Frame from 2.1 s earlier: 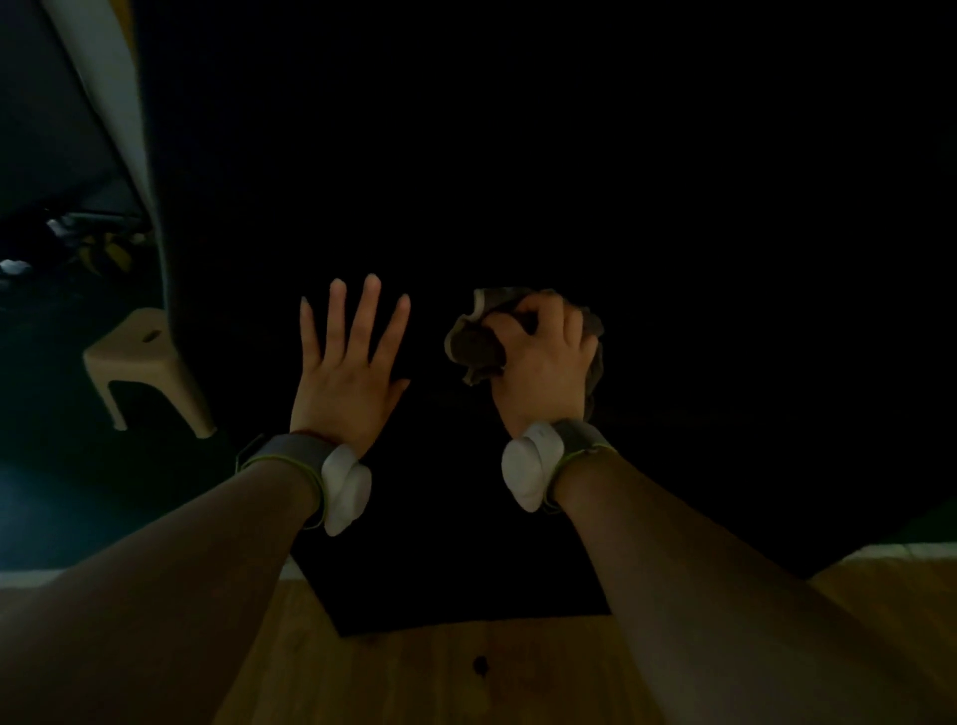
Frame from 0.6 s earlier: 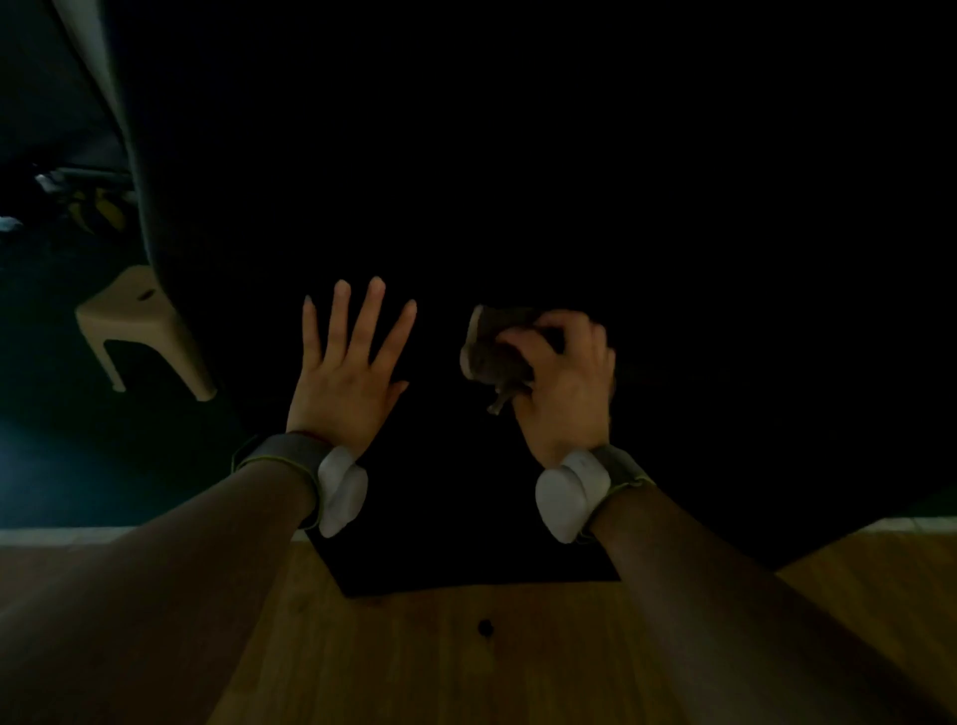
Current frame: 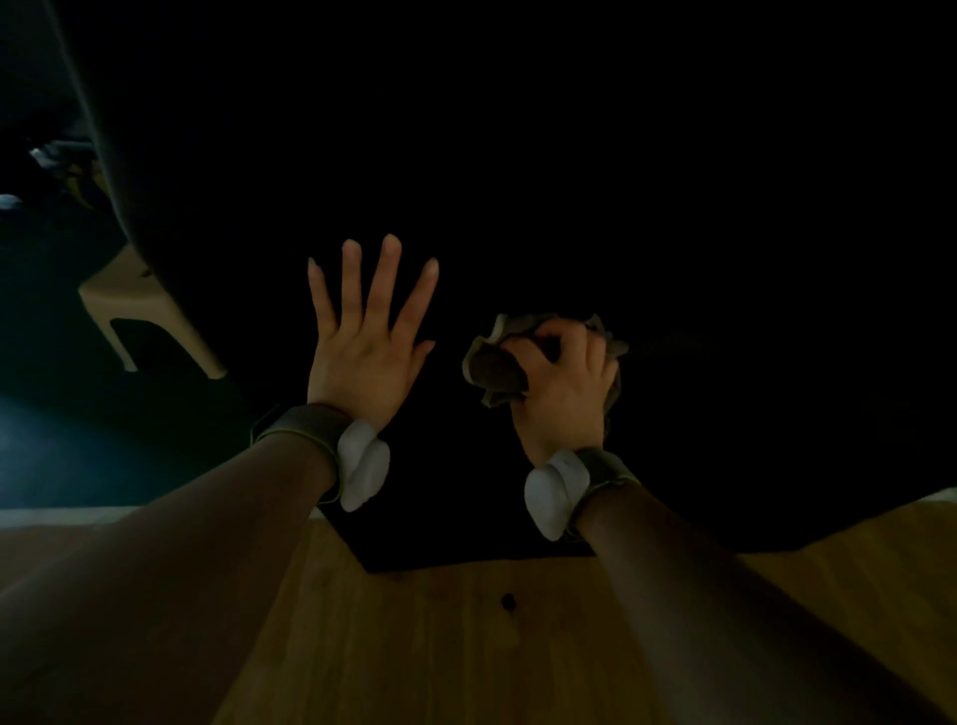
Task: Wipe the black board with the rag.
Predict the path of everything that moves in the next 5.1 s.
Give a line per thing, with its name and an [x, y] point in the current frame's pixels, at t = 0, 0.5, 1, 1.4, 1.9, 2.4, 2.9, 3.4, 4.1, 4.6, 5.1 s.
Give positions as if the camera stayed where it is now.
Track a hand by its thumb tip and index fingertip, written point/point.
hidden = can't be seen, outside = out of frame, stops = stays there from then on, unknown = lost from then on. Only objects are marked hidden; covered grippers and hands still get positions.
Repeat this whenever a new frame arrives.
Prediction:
brown rag with light trim: [526, 354] [519, 394] [510, 397] [555, 285] outside hidden hidden hidden hidden hidden hidden
left hand: [436, 330]/[423, 255] [429, 333]/[417, 257] [415, 361]/[418, 273] [401, 253]/[382, 131] outside unknown
right hand: [500, 381]/[507, 349] [497, 403]/[496, 377] [504, 401]/[496, 366] [556, 292]/[543, 226] outside unknown

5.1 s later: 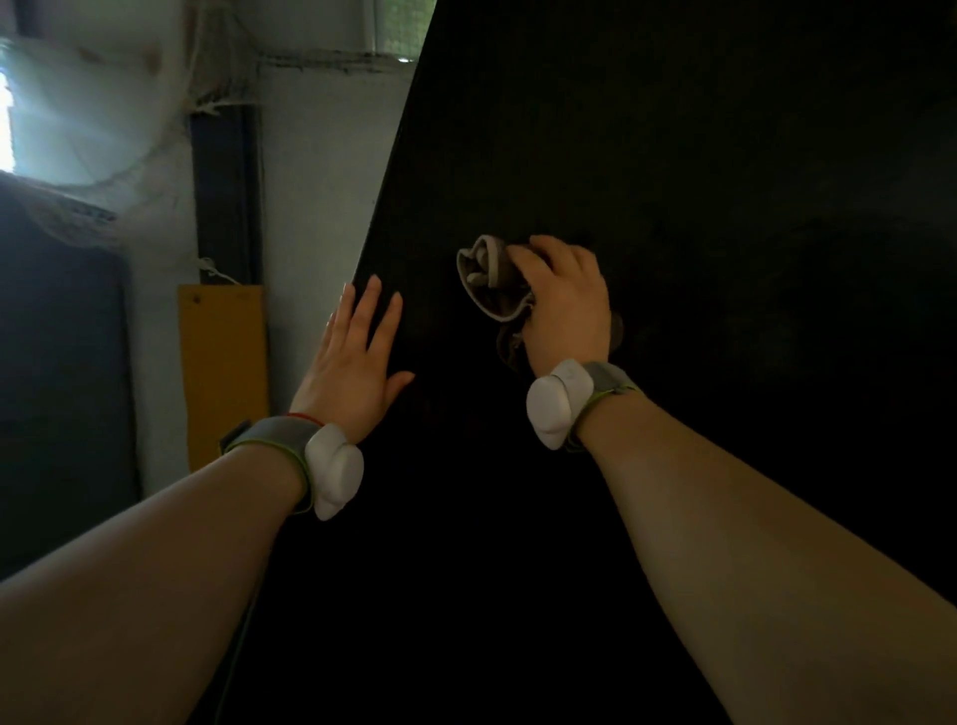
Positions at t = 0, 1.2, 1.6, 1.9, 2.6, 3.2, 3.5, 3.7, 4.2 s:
brown rag with light trim: [510, 292] [485, 405] [511, 329] [487, 372] [469, 481] [466, 458] [456, 519] [458, 574] [457, 511]
left hand: [406, 377]/[390, 291] [402, 430]/[384, 336] [398, 447]/[379, 353] [399, 442]/[379, 351] [382, 531]/[362, 436] [380, 542]/[358, 453] [370, 577]/[347, 487] stops
right hand: [536, 286]/[518, 238] [469, 428]/[444, 379] [516, 364]/[490, 301] [484, 399]/[455, 345] [467, 501]/[429, 462] [448, 488]/[430, 436] [436, 539]/[418, 499] [432, 583]/[405, 552] [446, 536]/[427, 486]

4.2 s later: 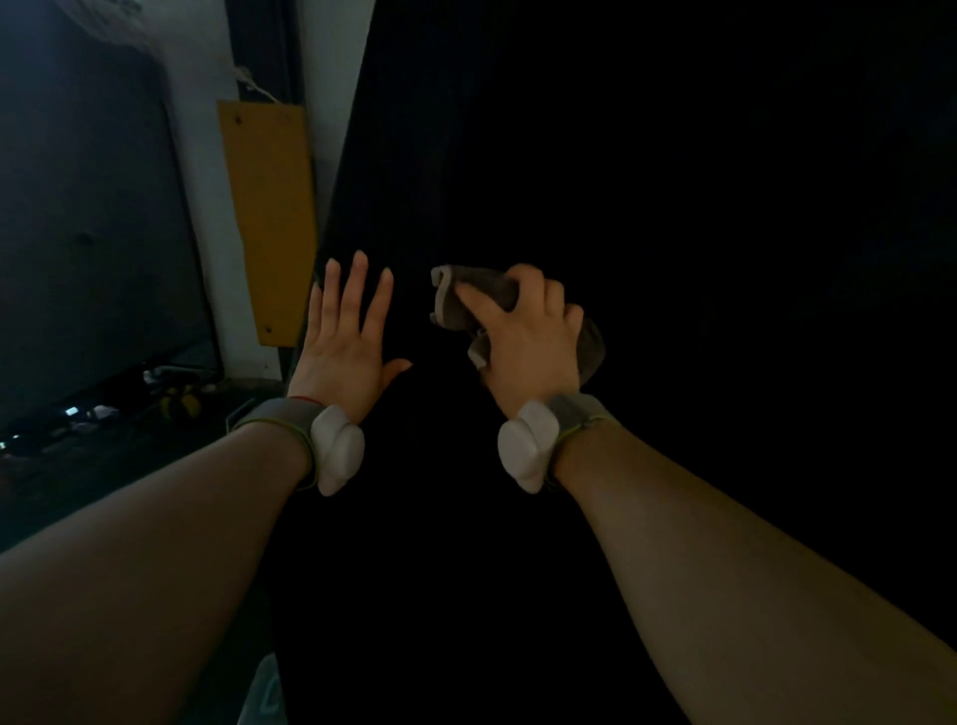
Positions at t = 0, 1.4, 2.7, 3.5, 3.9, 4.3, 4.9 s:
brown rag with light trim: [493, 306] [471, 411] [457, 508] [454, 510] [453, 557] [444, 542] [433, 572]
left hand: [403, 364]/[382, 271] [393, 456]/[376, 380] [378, 524]/[368, 451] [378, 528]/[369, 454] [365, 572]/[363, 501] [369, 563]/[362, 501] [371, 558]/[365, 499]
right hand: [480, 330]/[463, 275] [448, 429]/[449, 381] [439, 520]/[436, 475] [442, 523]/[437, 477] [431, 568]/[435, 524] [441, 571]/[438, 521] [415, 600]/[415, 558]

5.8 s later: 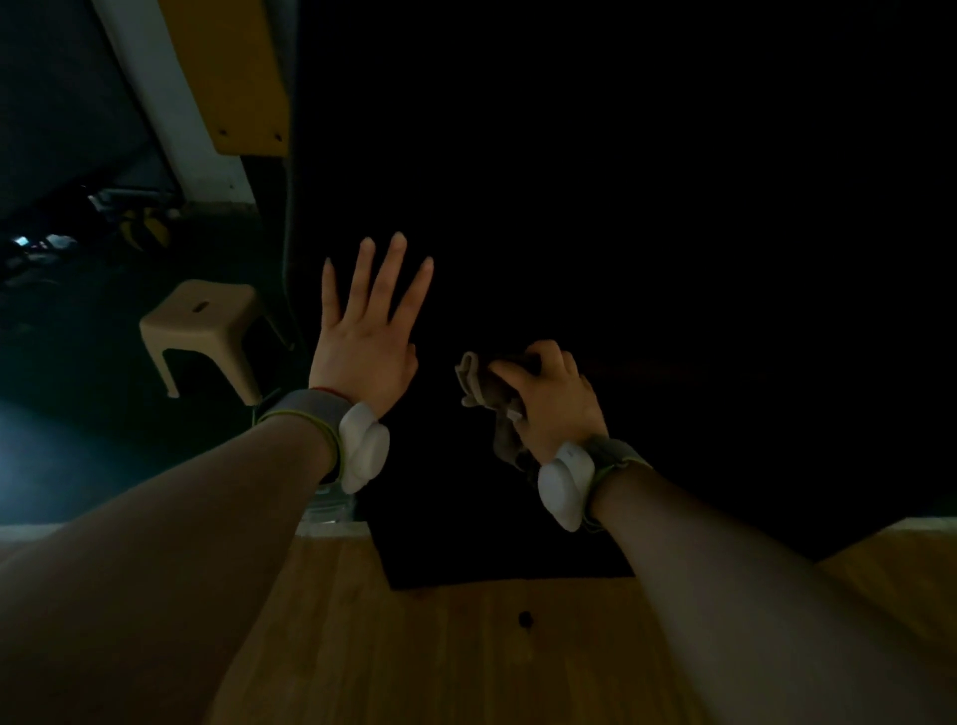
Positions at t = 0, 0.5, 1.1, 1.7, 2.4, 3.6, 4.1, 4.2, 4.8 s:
brown rag with light trim: [505, 398] [554, 258] outside hidden hidden outside hidden hidden outside
left hand: [415, 341]/[423, 261] [400, 251]/[408, 158] outside unknown
right hand: [501, 395]/[490, 349] [550, 258]/[552, 187] outside unknown

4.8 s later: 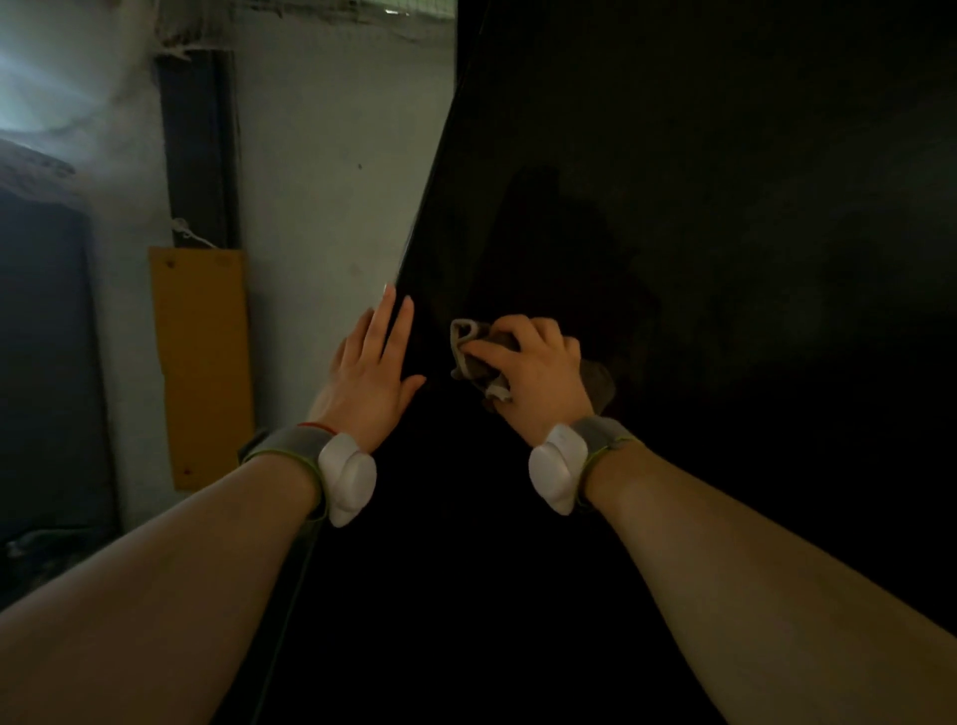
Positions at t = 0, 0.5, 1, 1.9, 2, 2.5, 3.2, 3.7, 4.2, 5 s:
brown rag with light trim: [498, 363] [510, 310] [497, 345] [475, 498] [476, 508] [480, 433] [466, 545] [456, 482] [448, 564] [443, 526]
left hand: [420, 377]/[404, 296] [425, 380]/[402, 302] [425, 382]/[405, 307] [407, 475]/[370, 395] [406, 475]/[369, 394] [406, 471]/[370, 393] [386, 527]/[358, 452] [385, 528]/[358, 454] [370, 577]/[347, 495] [367, 599]/[337, 521]
right hand: [485, 382]/[462, 334] [511, 338]/[492, 286] [490, 360]/[474, 314] [461, 513]/[442, 468] [468, 523]/[444, 479] [467, 456]/[455, 405] [451, 560]/[433, 513] [442, 507]/[435, 459] [425, 592]/[418, 544] [423, 539]/[422, 490]

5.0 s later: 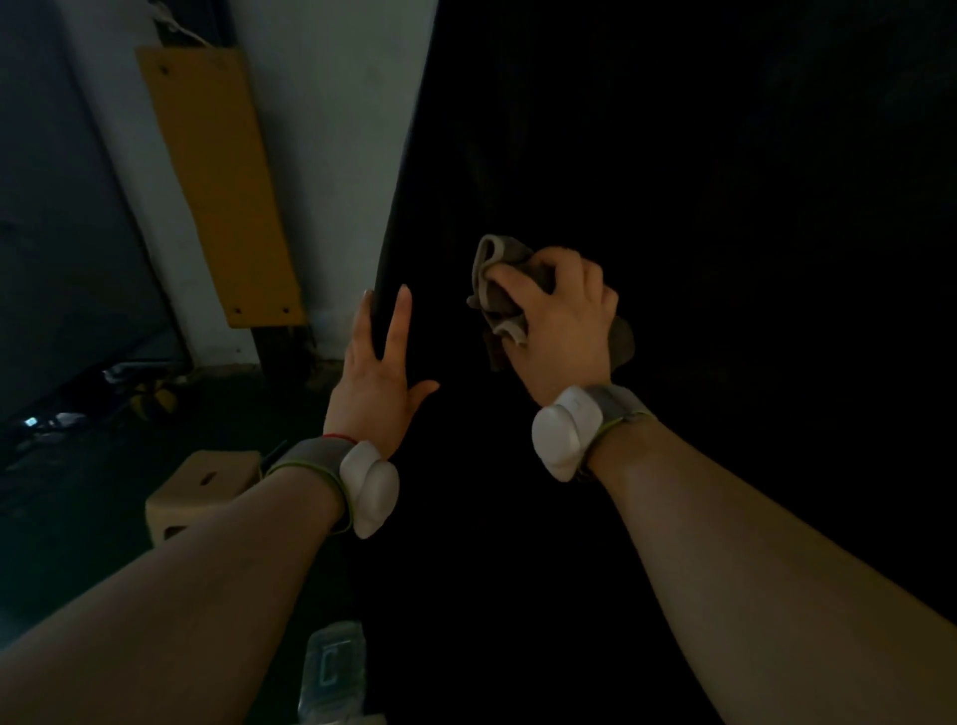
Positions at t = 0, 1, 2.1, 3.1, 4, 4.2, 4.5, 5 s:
brown rag with light trim: [520, 296] [509, 409] [496, 488] [474, 512] [457, 518] [458, 544] [458, 515] [455, 517]
left hand: [435, 376]/[399, 285] [418, 433]/[390, 348] [406, 476]/[378, 402] [391, 503]/[368, 434] [391, 502]/[368, 435] [390, 511]/[364, 441] [387, 526]/[358, 462] [387, 524]/[359, 461]
right hand: [498, 309]/[495, 254] [496, 423]/[483, 380] [475, 495]/[468, 458] [448, 526]/[445, 492] [433, 532]/[432, 493] [436, 546]/[431, 506] [444, 527]/[445, 489] [434, 540]/[440, 505]

